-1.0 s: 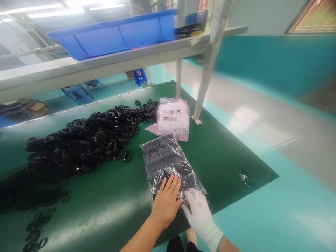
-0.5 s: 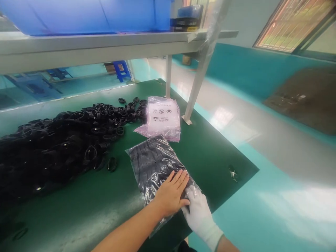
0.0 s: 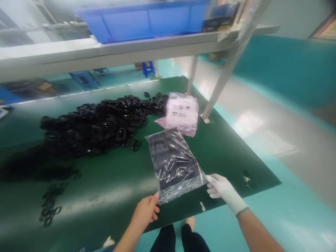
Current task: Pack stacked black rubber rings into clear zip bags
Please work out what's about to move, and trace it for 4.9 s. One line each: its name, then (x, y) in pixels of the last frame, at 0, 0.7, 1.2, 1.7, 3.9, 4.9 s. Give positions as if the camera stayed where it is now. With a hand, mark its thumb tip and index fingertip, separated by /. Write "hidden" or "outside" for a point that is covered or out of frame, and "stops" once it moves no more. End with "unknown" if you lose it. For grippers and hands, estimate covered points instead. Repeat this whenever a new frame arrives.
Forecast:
clear zip bag filled with black rings: (173, 164) (176, 167) (180, 174) (186, 172) (179, 169) (180, 169)
right hand: (208, 179)/(209, 180) (206, 178)/(212, 181) (212, 177)/(217, 181) (214, 168)/(216, 173) unknown

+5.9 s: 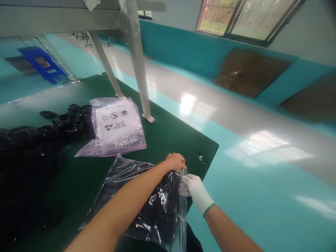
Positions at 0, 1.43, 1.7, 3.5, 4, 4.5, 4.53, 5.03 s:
clear zip bag filled with black rings: (142, 202) (145, 207) (150, 201) (183, 142) stops
empty clear zip bag: hidden hidden hidden (114, 144) (112, 178) outside outside (140, 227)
left hand: (185, 168)/(184, 169) (122, 179)/(121, 177) (105, 206)/(104, 204) (101, 166)/(107, 163) unknown

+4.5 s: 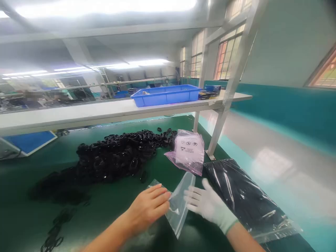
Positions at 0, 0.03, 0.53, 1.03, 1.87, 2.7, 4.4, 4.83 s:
empty clear zip bag: (176, 203) (176, 203) (182, 219) (181, 217) (177, 204) (183, 204) (179, 221) (175, 217)
left hand: (164, 202)/(168, 204) (164, 203)/(168, 205) outside/(206, 251) (201, 247)/(202, 249) (200, 243)/(200, 243) (199, 241)/(199, 241) (169, 199)/(169, 187) (157, 201)/(155, 189)
right hand: (200, 178)/(188, 185) (196, 180)/(188, 185) (209, 245)/(207, 248) (196, 234)/(194, 231) (200, 232)/(202, 238) unknown

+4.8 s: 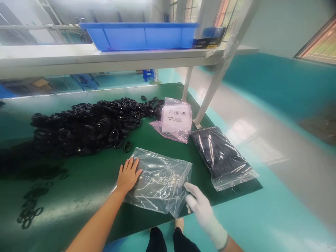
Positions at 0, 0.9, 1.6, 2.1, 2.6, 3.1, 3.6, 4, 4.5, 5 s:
empty clear zip bag: (158, 182) (163, 185) (170, 168) (146, 155) hidden hidden hidden hidden hidden hidden
bunch of thin black rubber bands: (35, 197) (35, 197) (35, 197) (35, 197) (35, 197) (36, 194) (13, 207) outside stops
left hand: (140, 171)/(138, 160) (166, 166)/(164, 154) (180, 168)/(180, 160) (88, 192)/(90, 182) (6, 189)/(9, 187) (31, 177)/(32, 175) (12, 202)/(20, 194) (46, 173)/(51, 172) outside outside
right hand: (187, 199)/(186, 185) (177, 198)/(173, 186) unknown

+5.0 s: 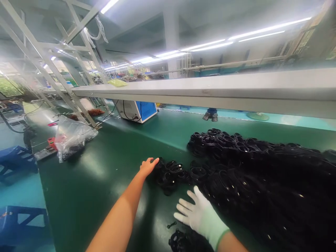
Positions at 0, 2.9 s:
left hand: (159, 158)/(154, 159) (213, 196)/(209, 195)
right hand: (198, 186)/(188, 193) outside

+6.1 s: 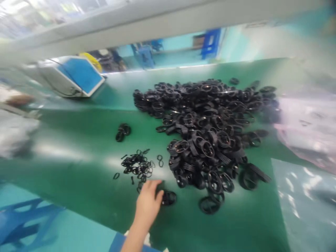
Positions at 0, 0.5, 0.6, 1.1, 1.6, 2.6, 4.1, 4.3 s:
black oval coiled ring: (209, 205) (209, 205) (209, 205) (209, 205) (213, 203) (213, 214) (241, 233) (240, 231)
black oval coiled ring: hidden hidden hidden (244, 188) (250, 188) (278, 246) (250, 233) (249, 232)
left hand: (160, 190)/(161, 182) (164, 177)/(163, 174) (161, 167)/(159, 162) (141, 162)/(142, 160) (201, 211)/(201, 195) (211, 220)/(209, 203) (242, 251)/(236, 210) (243, 247)/(236, 209)

